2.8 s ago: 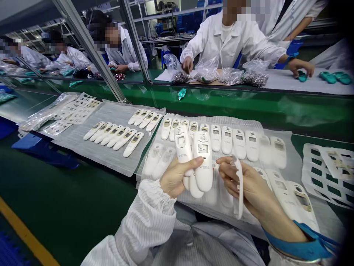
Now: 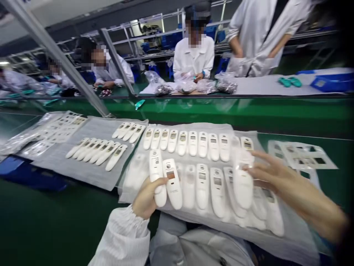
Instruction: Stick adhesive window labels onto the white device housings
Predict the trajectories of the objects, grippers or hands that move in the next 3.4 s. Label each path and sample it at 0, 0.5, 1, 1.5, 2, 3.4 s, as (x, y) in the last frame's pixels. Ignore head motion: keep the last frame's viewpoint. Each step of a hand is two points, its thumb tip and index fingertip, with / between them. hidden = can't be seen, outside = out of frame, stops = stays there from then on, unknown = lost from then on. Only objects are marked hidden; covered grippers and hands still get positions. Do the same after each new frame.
bunch of white device housings: (164, 180) (157, 175) (159, 172) (161, 171) (160, 164) (156, 177)
white device housing: (243, 179) (199, 186) hidden hidden hidden hidden
white device housing: (173, 183) (165, 179) (167, 177) (173, 179) (173, 182) (170, 167)
left hand: (172, 178)/(173, 171) (164, 174)/(166, 167) (166, 172)/(169, 166) (171, 175)/(174, 166) (170, 175)/(168, 165) (157, 167)/(169, 166)
right hand: (249, 165)/(247, 154) (188, 175)/(187, 162) (184, 191)/(185, 185) (171, 179)/(171, 159) (175, 169)/(177, 161) (169, 155)/(173, 156)

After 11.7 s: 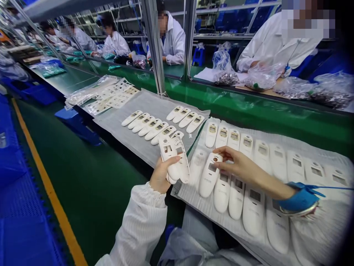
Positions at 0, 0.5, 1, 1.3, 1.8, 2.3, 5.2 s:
bunch of white device housings: (174, 157) (179, 159) (186, 165) (172, 160) (168, 160) (189, 170) hidden
white device housing: (180, 159) (186, 160) (196, 174) (198, 167) (195, 168) hidden (194, 165)
left hand: (181, 156)/(177, 147) (188, 158)/(185, 150) (199, 167)/(200, 161) (185, 158)/(183, 153) (179, 156)/(178, 153) (202, 167)/(198, 154) outside
right hand: (213, 162)/(213, 154) (212, 159)/(210, 152) (200, 156)/(195, 147) (198, 153)/(201, 154) (198, 156)/(198, 148) (194, 159)/(195, 151) unknown

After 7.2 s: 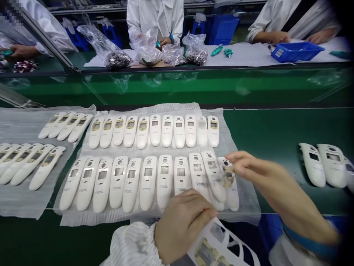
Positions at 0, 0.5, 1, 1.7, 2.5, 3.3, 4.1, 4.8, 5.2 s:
adhesive label backing sheets: (221, 248) (230, 223) (229, 219) (230, 218) (232, 217) (232, 224) (201, 215) (186, 226) (185, 222)
adhesive window label: (227, 174) (216, 162) (216, 163) (215, 162) (215, 164) (214, 166) (211, 166) stops
adhesive window label: hidden hidden hidden hidden hidden hidden (219, 207) (201, 211) (197, 209)
left hand: (212, 204)/(213, 217) (217, 193)/(219, 201) (218, 190)/(220, 195) (218, 187)/(218, 193) (214, 181)/(212, 184) (214, 183)/(211, 182) (175, 172)/(172, 189) (190, 200)/(190, 209) (188, 197)/(196, 206)
right hand: (236, 178)/(237, 186) (218, 153)/(218, 160) (216, 154)/(217, 162) (215, 155)/(216, 163) (219, 159)/(214, 160) (223, 166)/(216, 160) (208, 203)/(206, 184) (199, 207)/(199, 213) (201, 205)/(192, 193)

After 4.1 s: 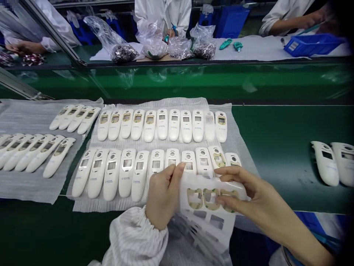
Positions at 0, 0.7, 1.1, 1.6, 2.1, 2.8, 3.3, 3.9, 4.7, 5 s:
adhesive label backing sheets: (209, 207) (194, 216) (193, 213) (194, 219) (208, 217) (208, 211) (209, 211) (209, 211) (206, 205) (207, 203)
adhesive window label: (228, 199) (210, 202) (205, 201) (210, 203) (204, 161) stops
left hand: (183, 164)/(179, 181) (199, 192)/(198, 200) (196, 189)/(204, 198) (197, 188)/(200, 199) (202, 197)/(206, 204) (200, 191)/(203, 197) (201, 192)/(204, 198) (195, 192)/(202, 198) (195, 189)/(202, 190) (195, 188)/(202, 187)
right hand: (216, 196)/(213, 177) (208, 198)/(207, 205) (209, 197)/(201, 185) (218, 194)/(216, 197) (210, 151)/(211, 160) (206, 150)/(207, 157) (207, 150)/(208, 158) (206, 151)/(207, 157) (207, 153)/(206, 157) (206, 154)/(208, 158)

